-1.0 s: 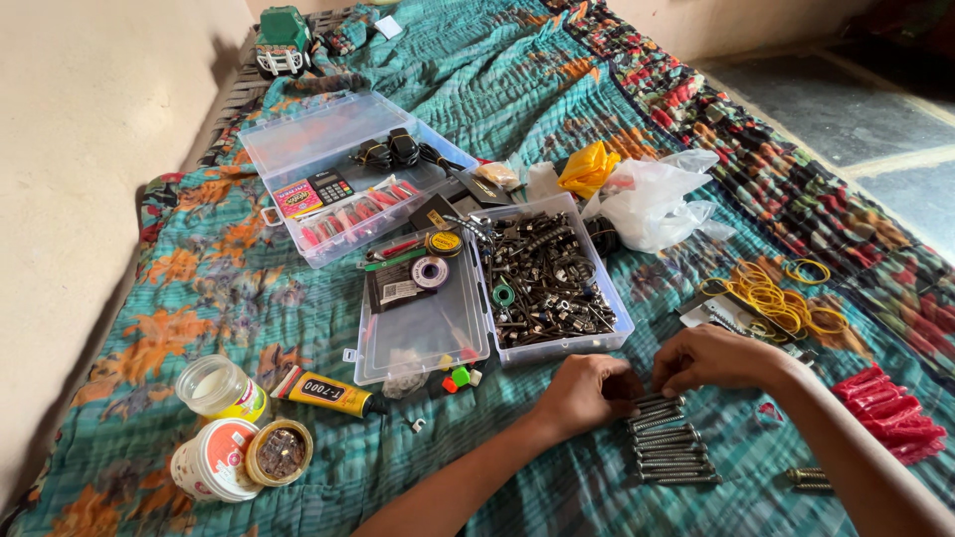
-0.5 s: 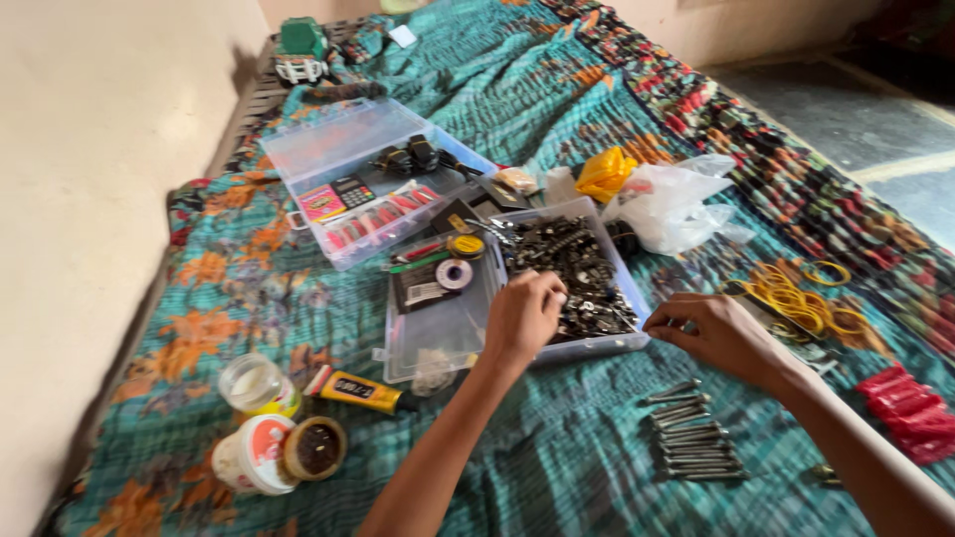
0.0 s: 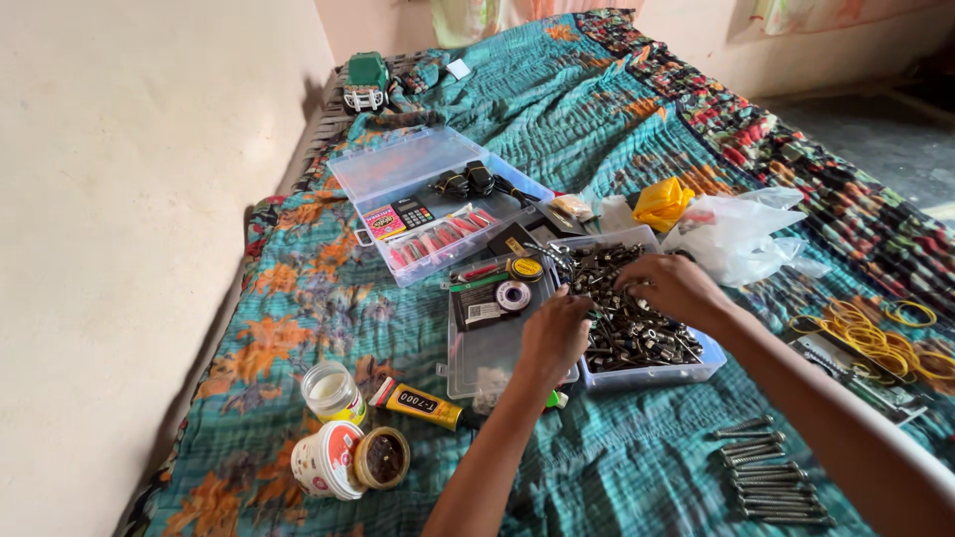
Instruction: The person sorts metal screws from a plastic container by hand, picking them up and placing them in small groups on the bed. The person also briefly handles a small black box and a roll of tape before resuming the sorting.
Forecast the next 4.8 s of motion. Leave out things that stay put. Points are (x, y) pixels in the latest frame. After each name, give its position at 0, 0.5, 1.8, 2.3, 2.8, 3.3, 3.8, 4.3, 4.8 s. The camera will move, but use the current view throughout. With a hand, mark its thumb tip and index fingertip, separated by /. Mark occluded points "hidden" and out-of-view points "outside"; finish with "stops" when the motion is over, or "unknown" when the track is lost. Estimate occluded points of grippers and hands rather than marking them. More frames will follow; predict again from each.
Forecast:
left hand: (588, 323)/(592, 309) (570, 329)/(573, 275) (572, 321)/(553, 268) (570, 323)/(556, 274) (566, 323)/(560, 279) (570, 321)/(560, 279) (605, 310)/(591, 277) (585, 312)/(592, 314) (546, 301)/(550, 292)
right hand: (634, 293)/(620, 283) (608, 334)/(588, 285) (570, 271)/(572, 265) (595, 233)/(595, 237) (586, 270)/(583, 261) (588, 262)/(592, 266) (656, 294)/(655, 283) (639, 305)/(642, 299) (600, 277)/(606, 267)

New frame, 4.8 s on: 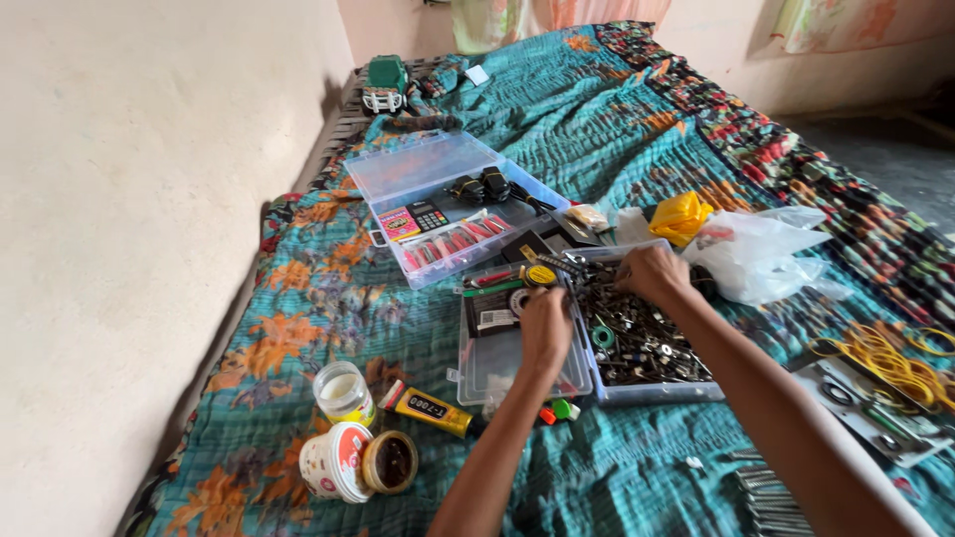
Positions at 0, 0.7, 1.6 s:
long silver screw: hidden (572, 286) (617, 290)
left hand: (561, 309)/(565, 299) (561, 302)/(560, 295) (612, 304)/(609, 296)
right hand: (615, 288)/(621, 277) (594, 280)/(586, 265) (676, 288)/(676, 284)

